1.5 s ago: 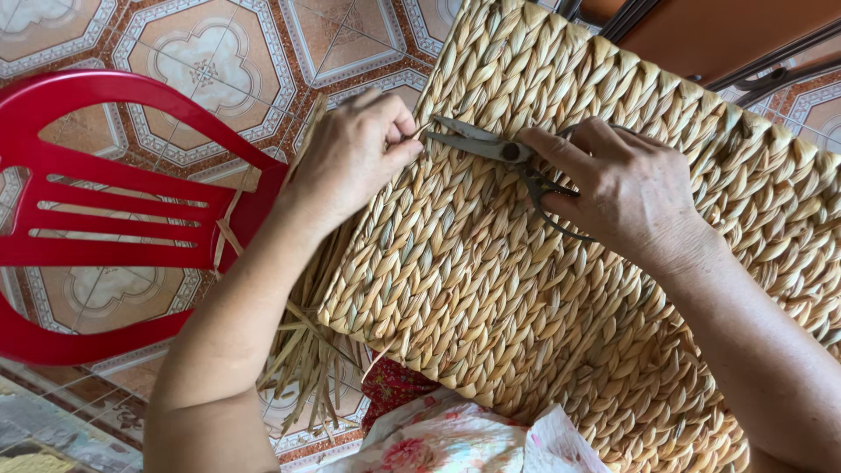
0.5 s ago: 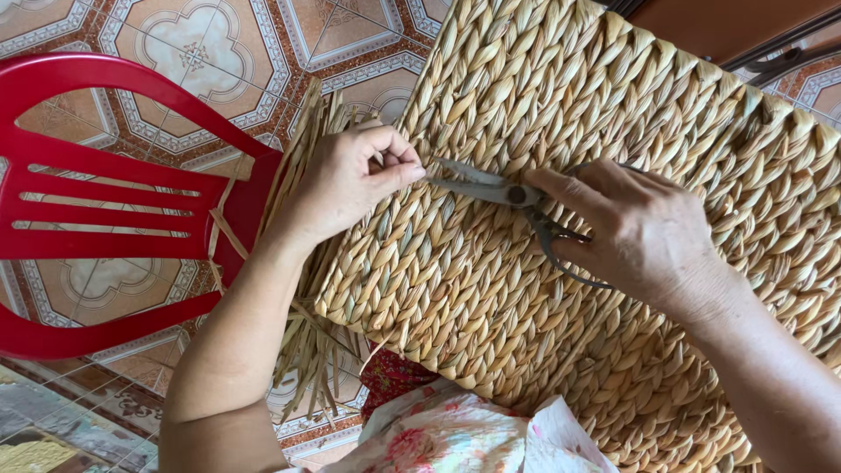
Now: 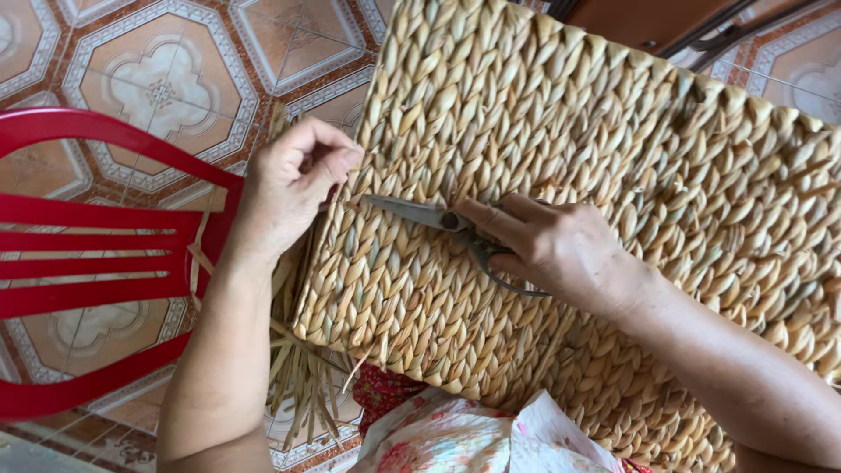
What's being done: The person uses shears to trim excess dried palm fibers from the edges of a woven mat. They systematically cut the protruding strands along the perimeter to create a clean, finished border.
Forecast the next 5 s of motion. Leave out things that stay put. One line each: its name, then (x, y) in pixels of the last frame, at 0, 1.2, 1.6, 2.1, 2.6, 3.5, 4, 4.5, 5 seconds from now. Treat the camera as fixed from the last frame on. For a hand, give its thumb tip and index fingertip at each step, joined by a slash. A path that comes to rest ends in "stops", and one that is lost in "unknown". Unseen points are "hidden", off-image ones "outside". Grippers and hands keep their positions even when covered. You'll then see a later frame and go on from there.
metal shears: (451, 221) (627, 198) (659, 221) (625, 236) (614, 222) (658, 211) (583, 222) (532, 237) (541, 239)
left hand: (360, 159)/(357, 160) (594, 128)/(581, 129) (543, 190)/(530, 174) (527, 179)/(519, 176) (526, 172)/(517, 172) (420, 35)/outside (478, 160)/(468, 155) (448, 203)/(430, 205) (442, 230)/(422, 220)
right hand: (487, 255)/(463, 202) (642, 246)/(647, 195) (665, 269)/(683, 210) (644, 288)/(641, 226) (630, 274)/(631, 207) (661, 259)/(676, 208) (597, 270)/(597, 212) (563, 282)/(543, 221) (573, 289)/(550, 223)

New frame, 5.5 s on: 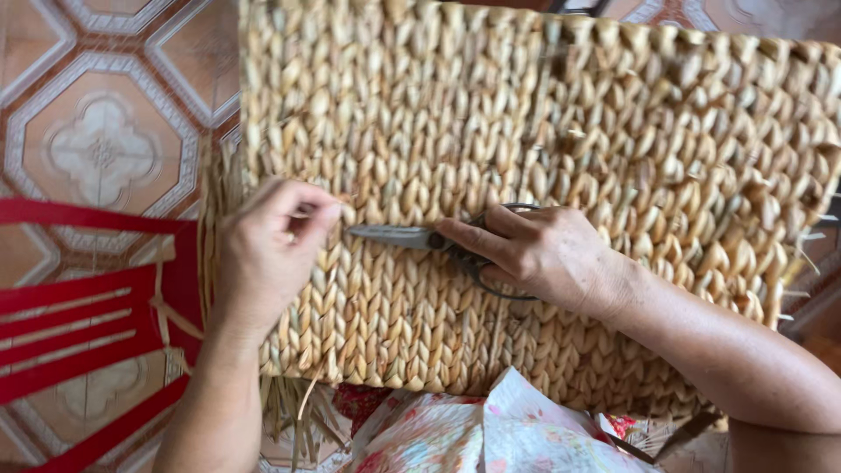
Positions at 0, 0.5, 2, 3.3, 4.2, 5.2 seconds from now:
metal shears: (436, 240) (665, 135) (615, 129) (641, 171) (661, 143) (706, 155)
left hand: (334, 205)/(326, 205) (492, 82)/(509, 52) (500, 135)/(492, 143) (512, 129)/(522, 114) (547, 49)/(550, 40) (621, 53)/(619, 48)
right hand: (487, 277)/(445, 222) (664, 191)/(677, 126) (619, 184)/(632, 116) (647, 227)/(654, 157) (657, 204)/(674, 138) (694, 213)/(723, 145)

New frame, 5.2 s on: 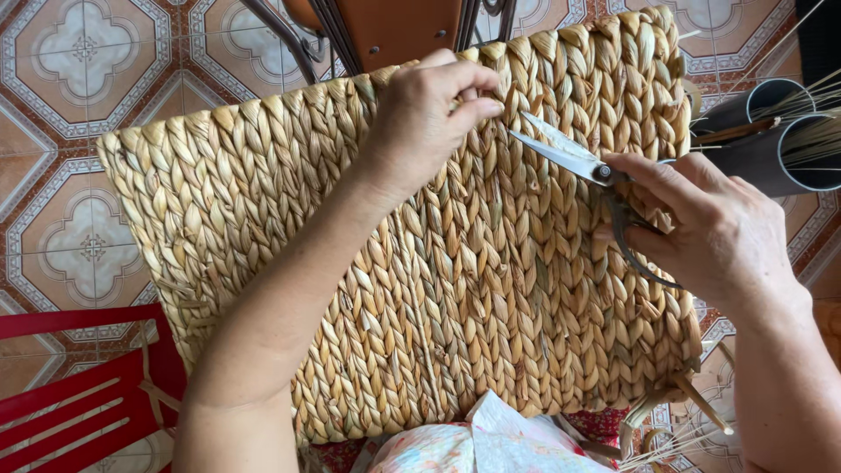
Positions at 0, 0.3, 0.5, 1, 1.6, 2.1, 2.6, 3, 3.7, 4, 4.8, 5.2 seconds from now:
metal shears: (603, 172) (595, 166) (591, 166) (592, 154) (572, 155) (618, 160) (680, 156) (710, 186) (693, 181) (704, 200) (689, 225) (684, 210)
left hand: (495, 99)/(493, 95) (524, 107)/(512, 104) (521, 113)/(512, 107) (489, 60)/(484, 51) (517, 62)/(505, 62) (548, 97)/(534, 98) (500, 69)/(497, 69) (615, 91)/(614, 94) (668, 89)/(665, 86) (639, 75)/(625, 83) (642, 153)/(640, 149) (648, 157)/(643, 152)
right hand: (607, 228)/(614, 161) (605, 229)/(609, 155) (602, 226)/(604, 151) (600, 217)/(607, 147) (588, 209)/(590, 142) (621, 221)/(633, 153) (658, 211)/(691, 151) (685, 236)/(726, 177) (681, 236)/(706, 177) (692, 254)/(723, 191) (682, 280)/(710, 215) (673, 271)/(698, 202)

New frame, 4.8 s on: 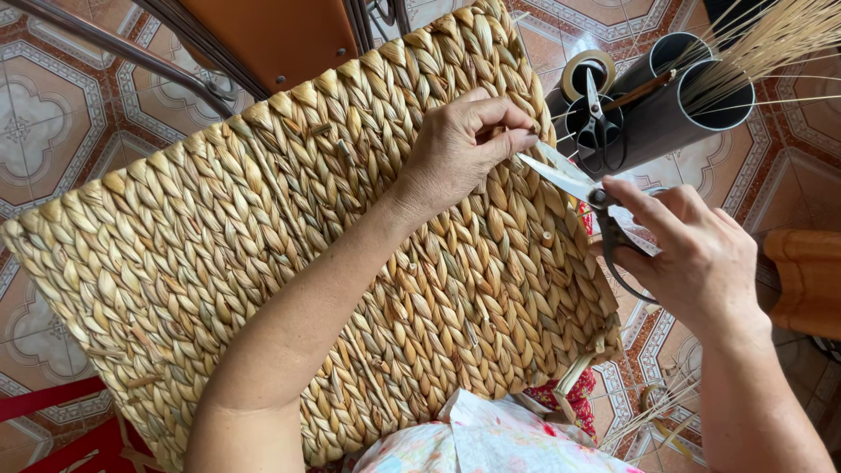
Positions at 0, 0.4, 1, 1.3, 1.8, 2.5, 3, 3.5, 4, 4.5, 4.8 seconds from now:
metal shears: (598, 197) (588, 185) (628, 179) (624, 160) (629, 171) (634, 174) (588, 192) (580, 189) (604, 183) (571, 200) (574, 203)
left hand: (532, 140)/(530, 135) (539, 142)/(534, 138) (544, 123)/(528, 120) (538, 108)/(523, 110) (535, 110)/(523, 116) (483, 129)/(481, 127) (506, 147)/(497, 144) (507, 140)/(500, 136) (477, 130)/(477, 124) (497, 155)/(492, 155) (464, 126)/(457, 131)
right hand: (605, 250)/(612, 185) (593, 244)/(597, 175) (620, 229)/(641, 166) (629, 211)/(640, 153) (641, 218)/(639, 155) (634, 224)/(642, 163) (606, 245)/(596, 178) (598, 238)/(585, 176) (614, 235)/(612, 175) (595, 247)/(579, 182) (597, 252)/(582, 190)

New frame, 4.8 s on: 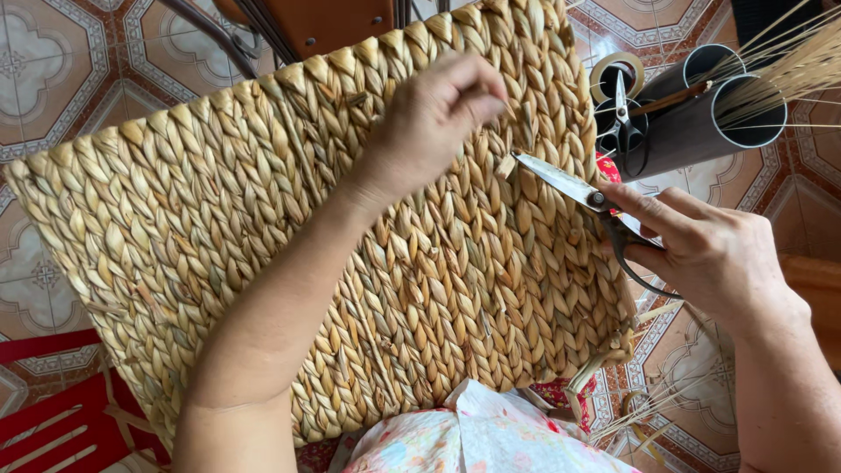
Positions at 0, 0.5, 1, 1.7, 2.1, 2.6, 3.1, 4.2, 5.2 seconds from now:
metal shears: (598, 200) (545, 200) (535, 212) (481, 175) (486, 177) (477, 177) (536, 230) (622, 190) (688, 117)
woven palm fiber mat: (350, 243) (350, 243) (350, 243) (350, 243) (350, 243) (350, 243) (350, 243) hidden (37, 11)
left hand: (498, 108)/(490, 112) (454, 169)/(446, 163) (413, 146)/(407, 150) (406, 151)/(394, 155) (396, 145)/(386, 149) (383, 132)/(378, 143) (428, 258)/(424, 252) unknown
right hand: (615, 251)/(608, 187) (566, 250)/(554, 186) (564, 263)/(542, 200) (516, 223)/(487, 161) (517, 224)/(491, 165) (512, 229)/(483, 170) (566, 277)/(539, 214) (598, 231)/(619, 183) (615, 188)/(683, 129)

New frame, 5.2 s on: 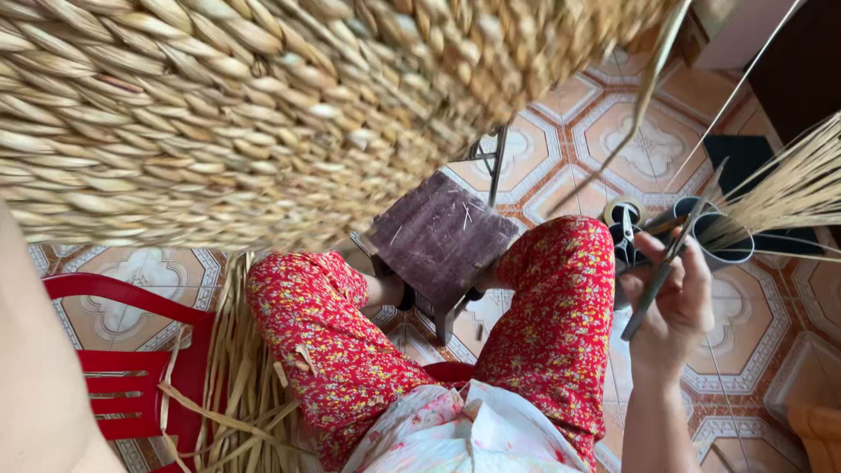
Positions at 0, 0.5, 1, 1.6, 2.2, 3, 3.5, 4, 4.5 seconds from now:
metal shears: (683, 234) (641, 233) (574, 267) (699, 285) (536, 234) (314, 166) (312, 171) (295, 175) (356, 186)
woven palm fiber mat: (302, 92) (352, 111) (341, 189) (466, 264) (479, 260) (409, 274) stops
long dried palm strand: (640, 112) (584, 87) (518, 58) (362, 184) (343, 210) (255, 172) (243, 166) (227, 187) (29, 463)
left hand: outside (75, 214)/(95, 160) (248, 333)/(246, 298) (426, 456)/(451, 431) (243, 244)/(238, 223) (202, 142)/(211, 139) (194, 133)/(216, 134) (171, 153)/(198, 148) (59, 365)/(61, 329)
right hand: (629, 279)/(680, 242) (614, 265)/(637, 225) (569, 286)/(575, 263) (672, 255)/(681, 233) (656, 218)/(671, 192) (348, 190)/(318, 149) (342, 194)/(314, 157) (324, 200)/(305, 165) (373, 226)/(364, 182)

